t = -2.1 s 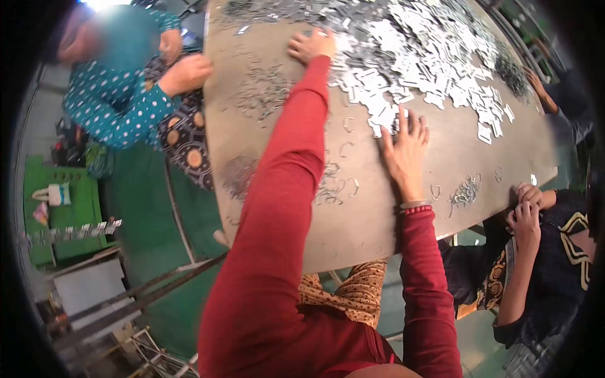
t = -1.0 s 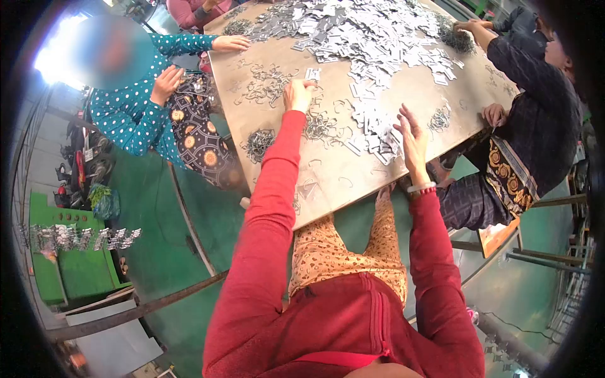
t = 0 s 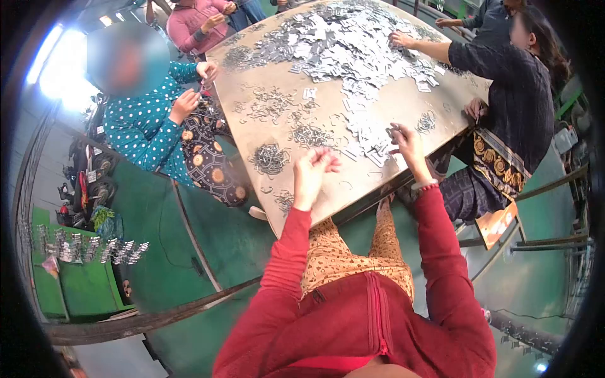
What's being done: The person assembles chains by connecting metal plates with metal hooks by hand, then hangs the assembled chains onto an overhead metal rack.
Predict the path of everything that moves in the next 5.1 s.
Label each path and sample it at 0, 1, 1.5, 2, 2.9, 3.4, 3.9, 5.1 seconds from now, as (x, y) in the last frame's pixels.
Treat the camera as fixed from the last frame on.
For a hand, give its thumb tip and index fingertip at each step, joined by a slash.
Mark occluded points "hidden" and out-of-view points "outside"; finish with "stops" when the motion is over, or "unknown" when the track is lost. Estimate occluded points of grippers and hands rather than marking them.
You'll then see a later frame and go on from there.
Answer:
chain of metal plates and hooks: (393, 135) (364, 196) (369, 202) (379, 205) (391, 192) (399, 206) (390, 219) (374, 207)
flat metal plate: hidden hidden (380, 147) (388, 178) (393, 179) (403, 191) (390, 206) hidden
left hand: (330, 153)/(332, 151) (362, 184)/(362, 182) (364, 200)/(364, 199) (379, 198)/(377, 195) (326, 150)/(325, 145) (323, 154)/(319, 147) (381, 194)/(383, 190) (372, 205)/(374, 202)
right hand: (394, 135)/(392, 125) (365, 201)/(366, 198) (379, 151)/(384, 139) (394, 171)/(396, 156) (403, 180)/(407, 168) (415, 191)/(419, 180) (399, 207)/(403, 195) (373, 154)/(386, 138)

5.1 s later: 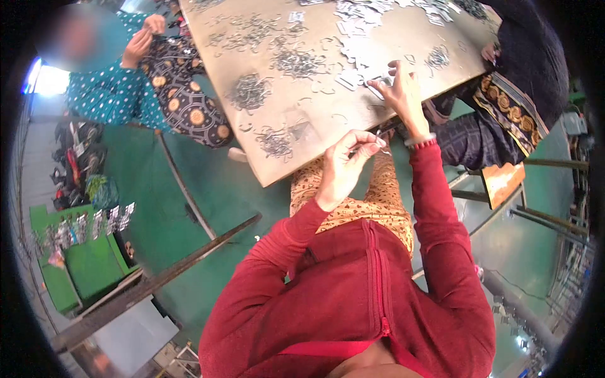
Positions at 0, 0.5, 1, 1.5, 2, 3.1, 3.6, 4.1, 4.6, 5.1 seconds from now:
chain of metal plates and hooks: (376, 147) (371, 149) (374, 146) (376, 135) (375, 148) (380, 139) (377, 140) (383, 142) (378, 132) (396, 144)
flat metal plate: (383, 83) (379, 102) (373, 117) (377, 116) (381, 128) hidden hidden hidden hidden hidden
flat metal plate: hidden hidden hidden hidden hidden hidden (383, 91) (384, 113) (389, 120) (401, 127)
left hand: (374, 146)/(376, 142) (371, 142)/(369, 137) (368, 149)/(366, 144) (287, 64)/(281, 66) (328, 79)/(329, 77) (373, 137)/(374, 135) (374, 132)/(373, 129) (378, 142)/(376, 137) (275, 50)/(274, 47) (293, 39)/(290, 38)
right hand: (374, 83)/(392, 65) (382, 100)/(387, 85) (382, 121)/(388, 107) (387, 123)/(397, 114) (390, 135)/(400, 131) (380, 99)/(385, 90) (392, 88)/(390, 76) (399, 110)/(394, 97) (405, 125)/(407, 112) (416, 134)/(416, 122)

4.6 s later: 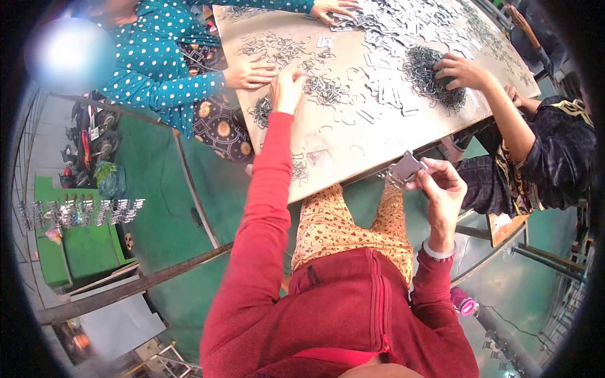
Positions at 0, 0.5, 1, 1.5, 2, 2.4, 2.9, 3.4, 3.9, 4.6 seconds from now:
chain of metal plates and hooks: (395, 176) (410, 189) (393, 208) (392, 209) (412, 193) (396, 189) (401, 182) (387, 179) (399, 188) (389, 208)
flat metal plate: (406, 166) (417, 174) (401, 188) (401, 194) hidden hidden hidden hidden hidden hidden
flat metal plate: hidden hidden hidden hidden (414, 118) (412, 133) (407, 152) (402, 169) (412, 176) (403, 191)
left hand: (306, 77)/(305, 73) (323, 67)/(320, 65) (401, 174)/(405, 166) (399, 184)/(400, 180) (400, 188)/(401, 186) (393, 178)/(395, 175) (395, 183)/(394, 180) (328, 100)/(325, 97) (316, 84)/(311, 80) (377, 146)/(381, 145)
right hand: (420, 172)/(424, 160) (429, 181)/(431, 170) (417, 196)/(418, 185) (412, 201)/(415, 191) (413, 117)/(428, 112) (417, 138)/(419, 131) (415, 158)/(419, 146) (408, 178)/(410, 168) (416, 185)/(418, 176) (407, 199)/(409, 190)

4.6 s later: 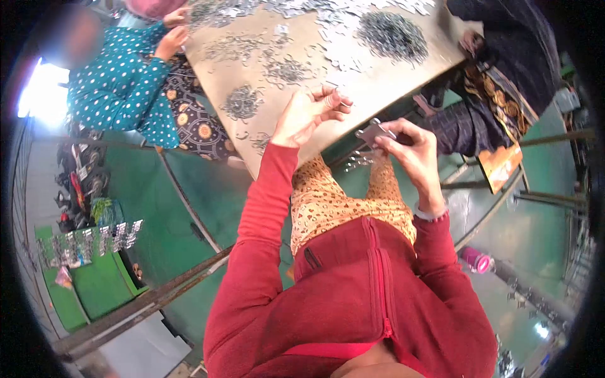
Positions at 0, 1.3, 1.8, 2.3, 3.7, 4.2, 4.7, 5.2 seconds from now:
chain of metal plates and hooks: (364, 154) (364, 132) (375, 127) (381, 134) (374, 145) (369, 152) (376, 129) (369, 130)
flat metal plate: hidden hidden (371, 66) (375, 98) (385, 115) (383, 124) hidden hidden
left hand: (335, 95)/(340, 96) (377, 132)/(373, 125) (377, 124)/(374, 120) (379, 130)/(377, 128) (368, 108)/(373, 101) (376, 114)/(379, 109) (376, 132)/(373, 128) (368, 129)/(365, 124)
right hand: (381, 140)/(380, 131) (389, 81)/(384, 80) (376, 68)/(379, 67) (384, 106)/(389, 103) (392, 127)/(398, 118) (390, 133)/(393, 123) (367, 66)/(370, 57) (369, 64)/(370, 63)

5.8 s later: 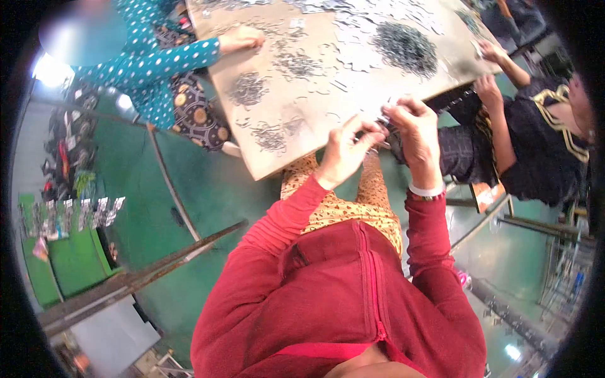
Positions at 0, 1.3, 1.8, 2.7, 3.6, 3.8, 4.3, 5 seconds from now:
chain of metal plates and hooks: (380, 132) (352, 142) (377, 156) (398, 162) (519, 347) (513, 373) outside hidden
flat metal plate: (386, 110) (371, 107) (391, 115) (432, 126) hidden hidden hidden hidden
left hand: (380, 136)/(378, 133) (280, 65)/(272, 65) (343, 72)/(348, 74) (441, 117)/(441, 112) (401, 157)/(405, 157) (392, 149)/(395, 149) (392, 147)/(392, 146) (406, 184)/(412, 178)
right hand: (389, 108)/(392, 102) (376, 117)/(384, 116) (397, 125)/(402, 117) (427, 127)/(437, 118) unknown

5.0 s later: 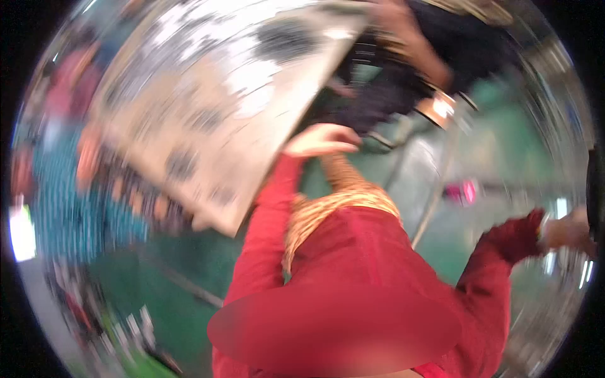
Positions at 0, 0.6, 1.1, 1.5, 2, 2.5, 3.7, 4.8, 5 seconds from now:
short chain of metal plates and hooks: hidden (256, 94) (263, 71) (277, 84) (272, 116) (273, 125) (263, 146) (279, 133) (278, 133)
flat metal plate: hidden hidden hidden hidden hidden hidden (242, 91) (278, 115) (272, 114)
left hand: (352, 151)/(356, 142) (191, 141)/(188, 143) (189, 121)/(186, 120) (192, 120)/(186, 114) (243, 119)/(248, 115) (252, 126)/(254, 122) (254, 146)/(252, 145) (278, 139)/(274, 138) (264, 137)/(260, 132)

